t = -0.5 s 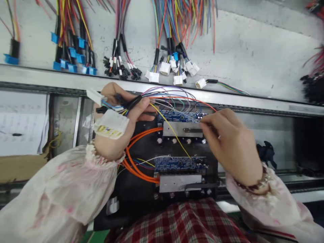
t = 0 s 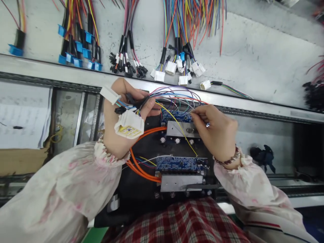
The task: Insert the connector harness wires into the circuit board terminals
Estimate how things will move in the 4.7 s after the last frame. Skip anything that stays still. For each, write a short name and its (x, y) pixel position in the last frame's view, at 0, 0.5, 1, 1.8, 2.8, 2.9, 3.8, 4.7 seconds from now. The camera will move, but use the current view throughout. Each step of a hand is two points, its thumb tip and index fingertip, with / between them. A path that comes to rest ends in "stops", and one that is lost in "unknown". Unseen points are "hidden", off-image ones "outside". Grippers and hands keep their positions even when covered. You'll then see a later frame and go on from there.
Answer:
multicolored wire harness with white connectors: (141, 105) (141, 104) (141, 106) (153, 116) (149, 104) (147, 104) (181, 102) (181, 102)
pink wire harness with black connectors: hidden (220, 99) (32, 19) hidden hidden hidden hidden (160, 97)
left hand: (159, 101)/(145, 101) (160, 102)/(147, 99) (163, 102)/(150, 96) (161, 111)/(158, 105) (139, 140)/(151, 126) (148, 139)/(152, 124) unknown
right hand: (195, 116)/(192, 115) (194, 115)/(191, 115) (196, 153)/(196, 154) (206, 118)/(206, 117) (159, 102)/(156, 95) (159, 103)/(157, 95) unknown

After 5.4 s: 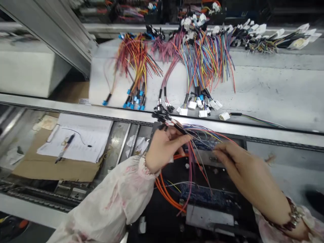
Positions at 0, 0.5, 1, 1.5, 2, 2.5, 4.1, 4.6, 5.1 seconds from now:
pink wire harness with black connectors: (180, 130) (170, 125) (169, 125) (169, 124) (169, 125) (170, 124) (164, 132) (166, 132) (163, 137)
left hand: (194, 136)/(186, 138) (185, 130)/(177, 132) (183, 129)/(174, 127) (182, 129)/(174, 128) (184, 130)/(171, 124) (183, 130)/(172, 125) unknown
right hand: (213, 151)/(212, 152) (206, 141)/(203, 141) (206, 145)/(205, 142) (210, 142)/(207, 141) (210, 143)/(208, 143) (203, 149)/(204, 149) (213, 147)/(209, 148) (209, 145)/(207, 145) (208, 144)/(207, 145)

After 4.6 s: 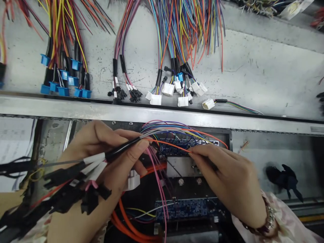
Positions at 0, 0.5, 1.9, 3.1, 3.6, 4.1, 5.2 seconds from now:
pink wire harness with black connectors: (122, 148) (121, 151) (136, 137) (133, 139) (133, 140) (131, 141) (131, 146)
right hand: (194, 155)/(192, 156) (193, 154)/(191, 157) (184, 149)/(179, 148) (216, 155)/(212, 153) (211, 156)/(214, 155) (190, 155)/(185, 152) (205, 191)/(201, 188)

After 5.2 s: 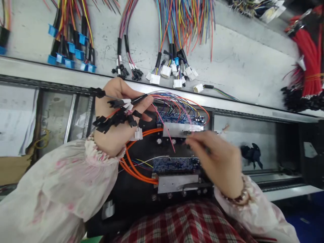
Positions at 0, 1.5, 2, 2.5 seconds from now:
right hand: (188, 141)/(186, 141) (182, 121)/(178, 121) (176, 116)/(172, 116) (161, 100)/(159, 104)

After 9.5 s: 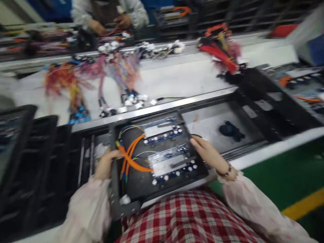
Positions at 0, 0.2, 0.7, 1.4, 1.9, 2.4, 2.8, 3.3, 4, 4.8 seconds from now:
black tray with circuit boards: (154, 159) (152, 154) (154, 151) (145, 154) stops
multicolored wire harness with white connectors: hidden hidden hidden (129, 95) (96, 119) (122, 124) (121, 123) (114, 123) (112, 125) (109, 123)
left hand: (127, 139)/(129, 136) (122, 148)/(121, 149) (122, 150)/(123, 144) (101, 134)/(89, 121) (102, 123)/(97, 106) (125, 122)/(123, 118) (126, 123)/(123, 120) (122, 120)/(115, 122) (120, 120)/(111, 122) (121, 120)/(110, 122)
right hand: (188, 141)/(184, 140) (185, 140)/(184, 137) (183, 139)/(185, 136) (125, 90)/(129, 93) (107, 114)/(109, 116) (145, 143)/(145, 144) (133, 126)/(138, 130) (160, 126)/(160, 129) (158, 115)/(158, 116) (166, 124)/(165, 124)

